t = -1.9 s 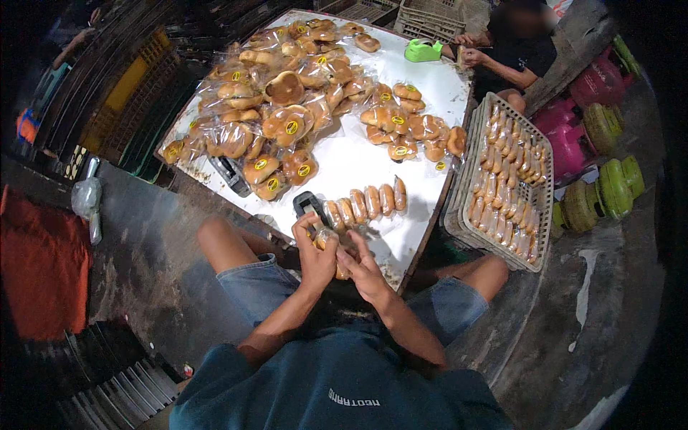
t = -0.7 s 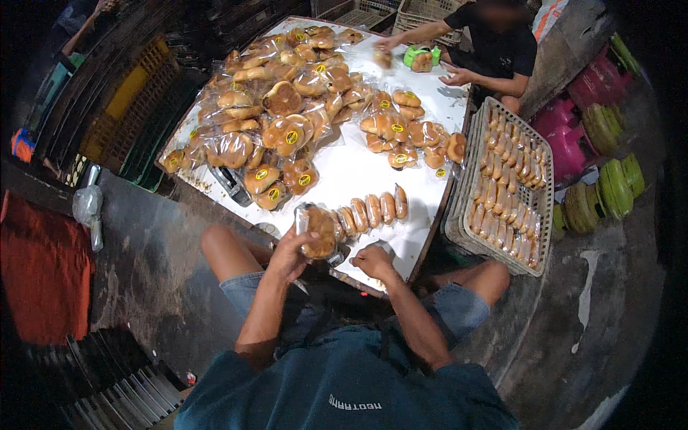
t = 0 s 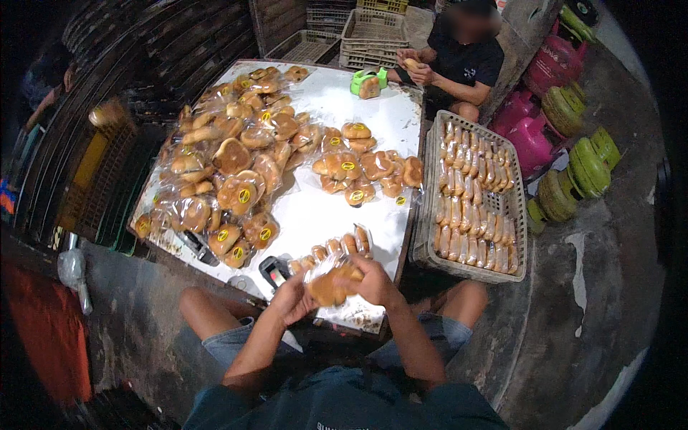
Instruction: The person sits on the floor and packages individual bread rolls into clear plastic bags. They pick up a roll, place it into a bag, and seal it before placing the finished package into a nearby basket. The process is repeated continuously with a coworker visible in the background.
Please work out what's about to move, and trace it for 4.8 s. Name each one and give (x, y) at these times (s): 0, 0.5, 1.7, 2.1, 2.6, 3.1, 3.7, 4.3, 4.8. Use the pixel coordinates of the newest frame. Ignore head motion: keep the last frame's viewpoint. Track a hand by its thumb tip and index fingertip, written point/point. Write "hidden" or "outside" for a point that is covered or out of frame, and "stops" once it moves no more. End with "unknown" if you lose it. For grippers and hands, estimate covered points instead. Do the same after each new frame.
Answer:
bagged bread roll: (332, 285) (369, 238) (377, 237) stops
bagged bread roll: (337, 166) (335, 166) (333, 315) (327, 324) (328, 329) (324, 326) (286, 305) (300, 294) (339, 304)
left hand: (306, 263)/(325, 267) (342, 175)/(325, 175) (316, 284)/(330, 285) (321, 289)/(330, 279) (336, 303)/(330, 304) (321, 289)/(320, 297) (274, 296)/(284, 290) (309, 300)/(307, 279) (316, 279)/(337, 282)
right hand: (340, 280)/(346, 251) (365, 254)/(380, 235) (350, 289)/(352, 290) (337, 296)/(341, 277) (350, 292)/(345, 279) (331, 297)/(342, 302) (301, 289)/(308, 286) (325, 298)/(332, 303) (342, 299)/(346, 273)

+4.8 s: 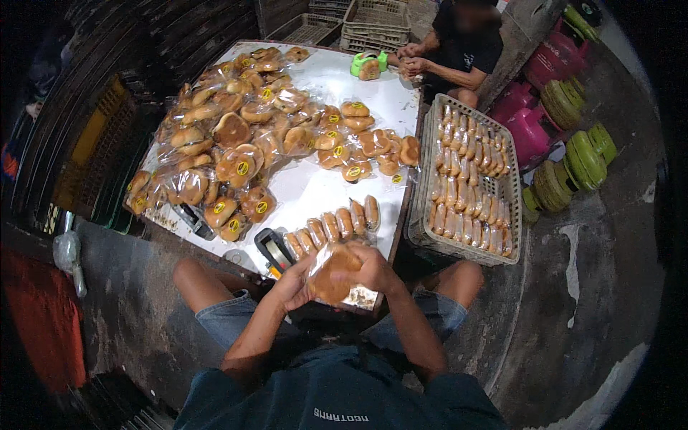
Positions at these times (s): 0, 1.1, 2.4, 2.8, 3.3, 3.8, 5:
bagged bread roll: (372, 211) (496, 147) hidden hidden hidden hidden hidden
bagged bread roll: (334, 273) (430, 130) hidden hidden hidden hidden hidden
row of bagged bread rolls: (344, 221) (466, 140) (488, 180) (492, 187) stops
left hand: (311, 249)/(332, 254) (447, 150)/(428, 135) (382, 246)/(381, 244) (364, 263)/(363, 261) (354, 269)/(354, 267) (307, 199)/(309, 199) (233, 67)/(228, 65)
right hand: (338, 270)/(341, 244) (457, 163)/(505, 144) (478, 172)/(493, 162) (474, 185)/(485, 178) (472, 183)/(494, 179) (426, 198)/(444, 172) (411, 225)/(424, 205)

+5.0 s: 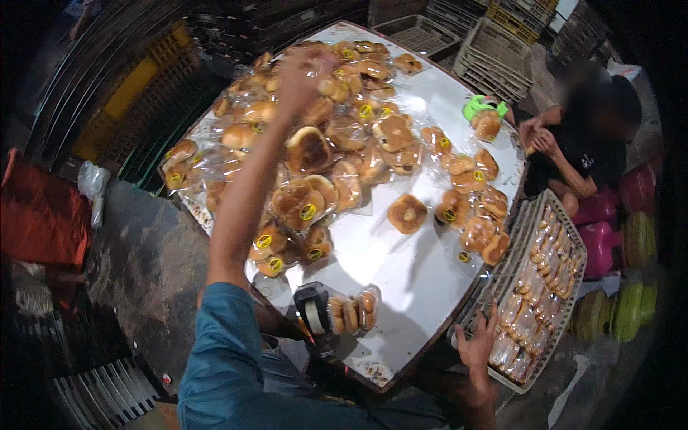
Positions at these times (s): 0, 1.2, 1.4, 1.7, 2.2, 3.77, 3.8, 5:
bunch of bagged bread rolls: (254, 120) (377, 166) (405, 189) (402, 219) stops
bagged bread roll: hidden hidden hidden (409, 290) (406, 312) (367, 386) (365, 385) (344, 378)
left hand: (326, 67)/(320, 59) (348, 110)/(358, 119) (406, 133)/(407, 129) (421, 157)/(413, 127) (387, 372)/(388, 355) (368, 354)/(380, 353) (373, 359)/(383, 356) (349, 358)/(343, 357)
right hand: (459, 329)/(480, 312) (451, 332)/(475, 317) (452, 330)/(475, 317) (455, 323)/(475, 311) (391, 328)/(408, 308) (391, 365)/(412, 351) (387, 366)/(406, 348) (354, 367)/(356, 357)

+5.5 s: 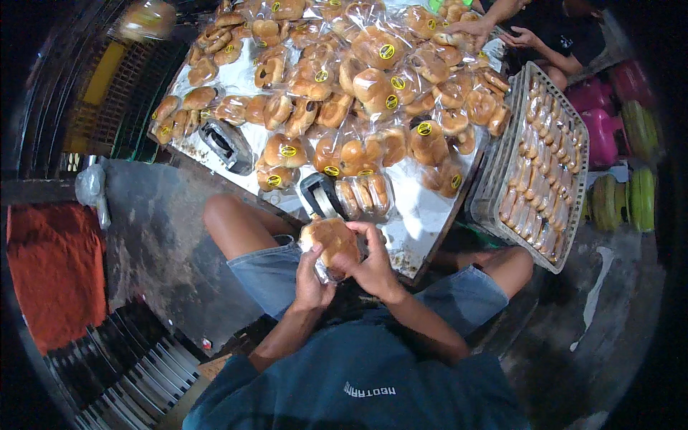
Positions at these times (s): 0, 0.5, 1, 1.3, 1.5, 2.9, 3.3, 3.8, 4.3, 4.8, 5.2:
bagged bread roll: (329, 246) (300, 241) (361, 242) (374, 263) (396, 205) (398, 191) stops
bagged bread roll: (357, 156) (357, 156) (357, 156) (357, 156) (357, 156) (374, 273) (381, 271) (375, 281) (343, 267) (309, 231) (310, 231)
left hand: (319, 244)/(327, 225) (292, 237)/(300, 221) (373, 263)/(368, 221) (368, 235)/(382, 237) (355, 190)/(356, 177) (370, 230)/(387, 232) (393, 265)/(392, 245) (378, 250)/(379, 250) (348, 245)/(338, 235) (301, 229)/(306, 214) (308, 234)/(311, 212)
right hand: (340, 249)/(353, 226) (343, 242)/(348, 242) (366, 265)/(374, 267) (377, 274)/(385, 231) (400, 221)/(420, 197) (392, 248)/(414, 221) (405, 244)/(390, 227) (387, 257)/(391, 249) (357, 264)/(357, 242) (339, 219)/(346, 220) (341, 231)/(343, 231)

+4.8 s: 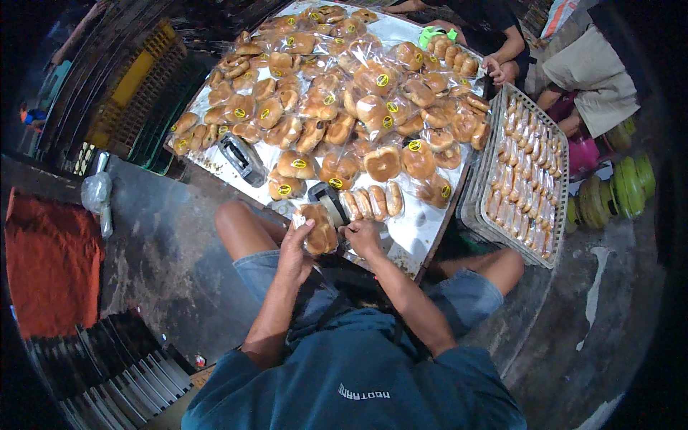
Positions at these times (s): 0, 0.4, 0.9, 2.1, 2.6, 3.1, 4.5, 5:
bagged bread roll: (316, 229) (318, 226) (355, 231) (405, 200) stops
bagged bread roll: (418, 159) (418, 159) (418, 159) (416, 156) (430, 145) (387, 229) (383, 249) (389, 256)
left hand: (309, 224)/(313, 215) (316, 225)/(318, 210) (363, 251)/(356, 217) (426, 174)/(434, 155) (430, 154)/(419, 130) (379, 189)/(383, 188) (370, 208)/(388, 213) (397, 244)/(391, 230)
right hand: (341, 229)/(348, 231) (343, 238)/(345, 239) (364, 245)/(372, 250) (402, 201)/(421, 192) (410, 199)/(445, 183) (401, 230)/(404, 207) (413, 221)/(430, 205) (409, 227)/(402, 212)

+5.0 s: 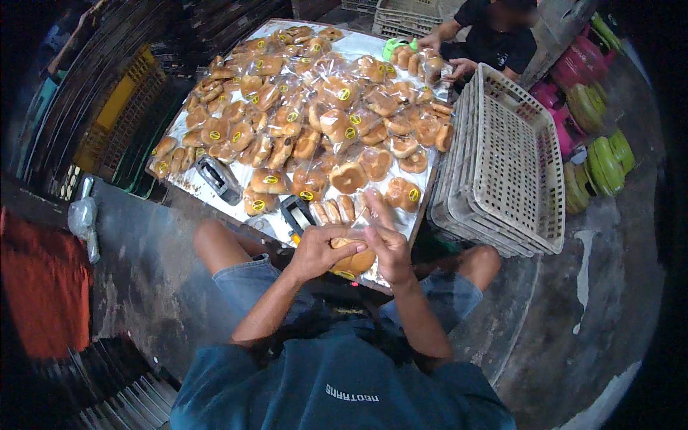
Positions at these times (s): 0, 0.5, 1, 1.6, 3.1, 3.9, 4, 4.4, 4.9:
bagged bread roll: (353, 256) (345, 258) (318, 270) (289, 241) (386, 215) hidden hidden hidden hidden
bagged bread roll: (402, 193) (402, 193) (402, 193) (402, 193) (408, 191) (361, 226) (360, 258) (356, 279) (355, 262)
left hand: (361, 245)/(356, 233) (339, 232)/(340, 237) (314, 250)/(300, 238) (281, 239)/(288, 231) (405, 188)/(406, 175) (315, 192)/(363, 209) (344, 232)/(370, 229) (350, 266)/(364, 243) (352, 232)/(362, 230)
right hand: (371, 228)/(364, 214) (351, 243)/(352, 235) (327, 265)/(327, 253) (320, 250)/(324, 253) (377, 218)/(389, 208) (409, 229)/(407, 234) (401, 232)/(401, 236) (369, 255)/(376, 254) (382, 234)/(381, 240)

